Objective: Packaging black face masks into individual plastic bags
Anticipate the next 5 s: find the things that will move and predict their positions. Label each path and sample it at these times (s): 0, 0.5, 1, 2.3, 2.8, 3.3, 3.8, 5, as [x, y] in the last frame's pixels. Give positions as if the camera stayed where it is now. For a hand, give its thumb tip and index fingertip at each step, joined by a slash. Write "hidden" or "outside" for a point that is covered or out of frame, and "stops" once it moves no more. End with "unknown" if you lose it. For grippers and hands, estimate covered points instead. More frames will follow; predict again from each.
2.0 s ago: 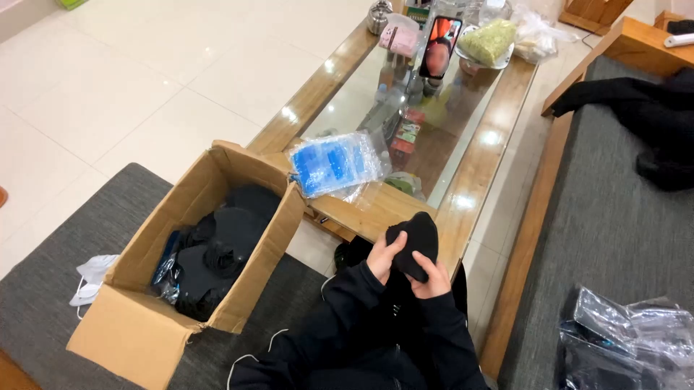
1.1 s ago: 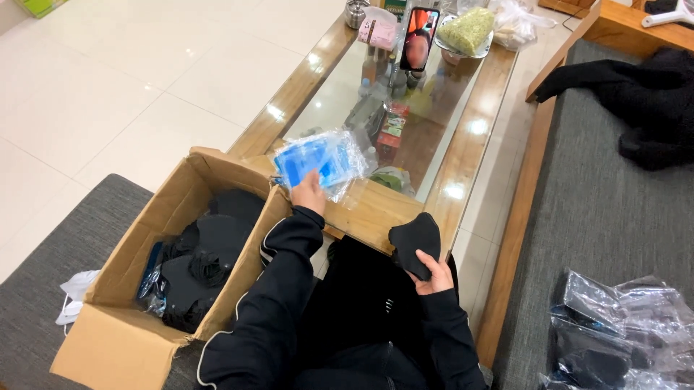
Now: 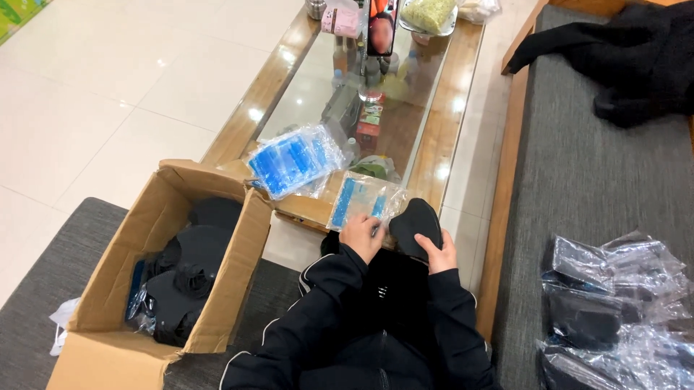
stack of black face masks: [415, 227] [411, 232] [411, 234] [397, 227] [399, 234] [370, 225] [410, 223] [576, 350]
clear plastic bag with blue strip: [369, 207] [373, 199] [392, 196] [383, 212] [394, 231] [376, 227] [410, 223] [583, 354]
left hand: [386, 224]/[379, 226] [383, 227]/[383, 227] [386, 235]/[397, 220] [390, 239]/[385, 225] [362, 227]/[358, 205] [363, 217]/[370, 212] [385, 266]/[389, 247] [375, 263]/[382, 249]
right hand: [417, 233]/[430, 227] [406, 236]/[417, 233] [407, 240]/[415, 229] [406, 242]/[413, 225] [414, 242]/[422, 224] [407, 239]/[455, 212] [412, 230]/[433, 215] [582, 361]/[611, 375]

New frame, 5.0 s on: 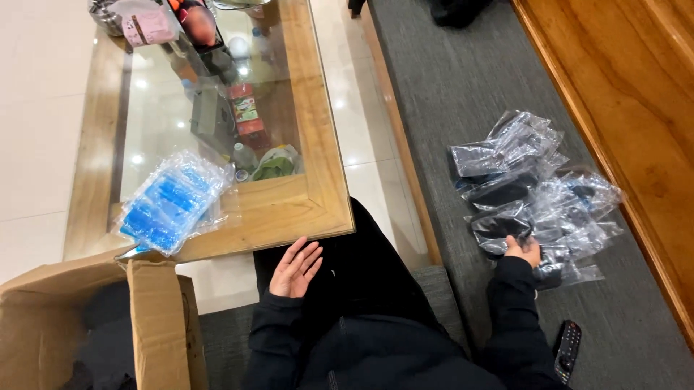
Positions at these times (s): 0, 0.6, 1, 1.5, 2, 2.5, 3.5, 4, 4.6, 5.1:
stack of black face masks: [502, 227] [472, 231] stops
clear plastic bag with blue strip: [507, 227] [470, 231] stops
bunch of black face masks: outside outside outside outside [116, 350] [120, 339] [26, 356] [202, 240] [294, 211] [288, 205]
left hand: [303, 256]/[304, 238] [302, 251]/[305, 235] [302, 261]/[304, 245] [197, 380]/[192, 348] [105, 334]/[76, 341] [128, 333]/[80, 341] [30, 369]/outside [199, 259]/[172, 246] [284, 224]/[273, 207] [287, 228]/[253, 200]
right hand: [508, 234]/[531, 233] [494, 217]/[531, 205] [321, 231]/[316, 206] [320, 231]/[317, 204] [315, 230]/[311, 204] [314, 230]/[310, 205] [315, 231]/[311, 206] [280, 244]/[282, 196] [292, 223]/[293, 195] [296, 210]/[299, 193]

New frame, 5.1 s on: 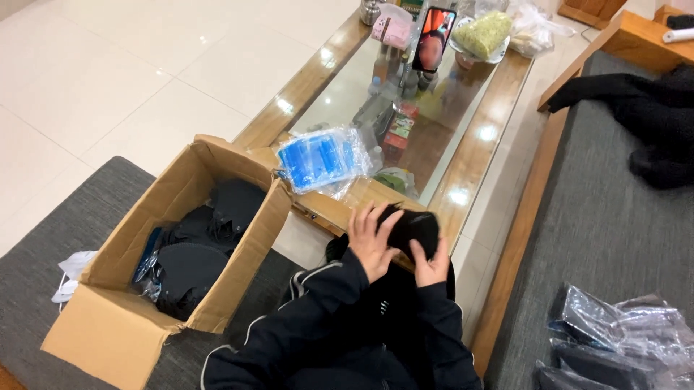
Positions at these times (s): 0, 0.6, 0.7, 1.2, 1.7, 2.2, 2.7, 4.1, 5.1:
bunch of black face masks: [410, 231] [381, 240] [377, 237] [369, 235] [366, 240] [360, 249] [361, 244] stops
black face mask: hidden hidden hidden hidden [392, 234] [419, 237] [418, 236] [419, 238] hidden
black face mask: hidden hidden hidden hidden hidden hidden hidden [379, 233] [418, 237]
left hand: [402, 250]/[400, 211] [391, 248]/[377, 237] [388, 244]/[372, 237] [382, 242]/[367, 231] [379, 255]/[361, 245] [371, 259]/[361, 246] stops
right hand: [414, 240]/[426, 229] [393, 253]/[424, 230] [394, 254]/[416, 232] [389, 258]/[396, 242] [402, 251]/[412, 248] [429, 253]/[447, 249] [416, 254]/[427, 245] [385, 256]/[386, 251] [435, 252]/[440, 249]

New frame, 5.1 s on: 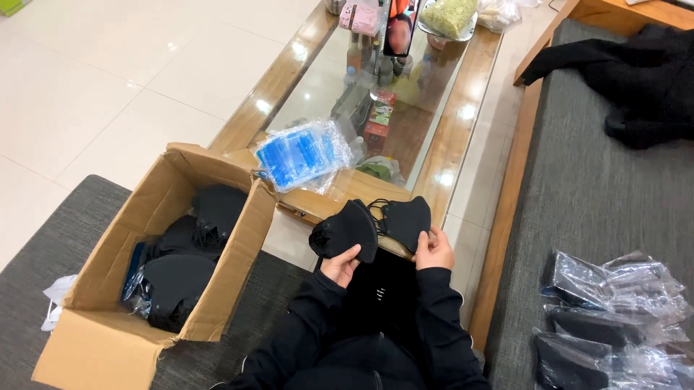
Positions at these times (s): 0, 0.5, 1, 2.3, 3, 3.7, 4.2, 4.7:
black face mask: hidden hidden hidden [369, 223] [408, 221] stops
left hand: [361, 247]/[351, 231] [362, 249]/[350, 231] [369, 249]/[353, 232] [368, 251]/[356, 235] [360, 244]/[358, 237] [365, 251]/[353, 233] [373, 251]/[355, 233] [382, 259]/[363, 236]
right hand: [425, 234]/[429, 230] [411, 237]/[417, 228] [393, 230]/[393, 220] [388, 246]/[390, 240] [423, 240]/[429, 237] [412, 243]/[422, 227] [377, 245]/[390, 222] [379, 235]/[380, 228]

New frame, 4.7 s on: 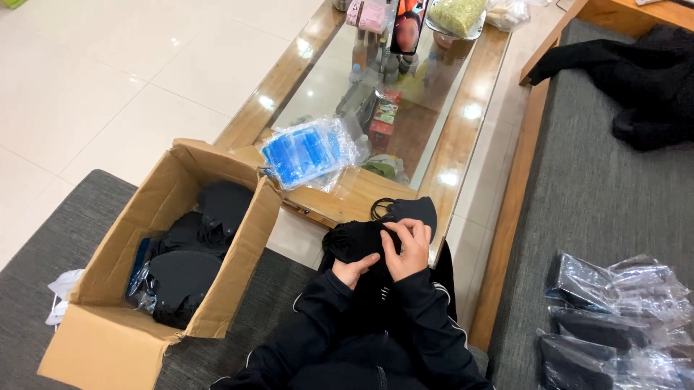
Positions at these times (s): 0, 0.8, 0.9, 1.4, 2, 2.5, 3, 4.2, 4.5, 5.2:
left hand: [385, 256]/[366, 232] [361, 247]/[354, 236] [362, 244]/[359, 234] [367, 250]/[357, 235] [374, 249]/[358, 231] [380, 255]/[367, 238] [391, 266]/[376, 243] [364, 252]/[360, 241] [367, 253]/[362, 239] [372, 250]/[360, 235]
right hand: [383, 231]/[384, 224] [418, 230]/[418, 229] [420, 232]/[422, 231] [417, 234]/[425, 226] [415, 236]/[424, 226] [403, 233]/[406, 221] [388, 236]/[389, 231] [425, 232]/[426, 232] [427, 232]/[440, 226] [414, 234]/[420, 225]

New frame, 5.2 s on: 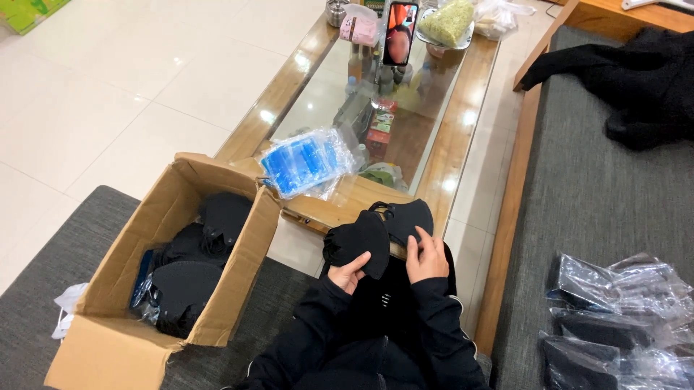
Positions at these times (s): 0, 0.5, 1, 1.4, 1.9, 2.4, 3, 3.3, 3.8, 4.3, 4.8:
black face mask: hidden hidden hidden [373, 229] [375, 230] [407, 220] stops
left hand: [369, 255]/[358, 241] [375, 261]/[363, 243] [387, 267]/[374, 246] [373, 259]/[362, 240] [374, 260]/[364, 242] [361, 254]/[353, 239] [365, 260]/[356, 243] [367, 260]/[356, 242] [373, 255]/[355, 237] [387, 265]/[373, 245] [372, 257]/[357, 239]
right hand: [410, 238]/[416, 229] [381, 250]/[396, 226] [387, 245]/[386, 237] [377, 257]/[377, 251] [379, 254]/[381, 250] [416, 238]/[417, 238] [415, 241]/[423, 231] [414, 241]/[421, 231] [377, 256]/[392, 234] [390, 242]/[390, 229] [375, 258]/[376, 253]

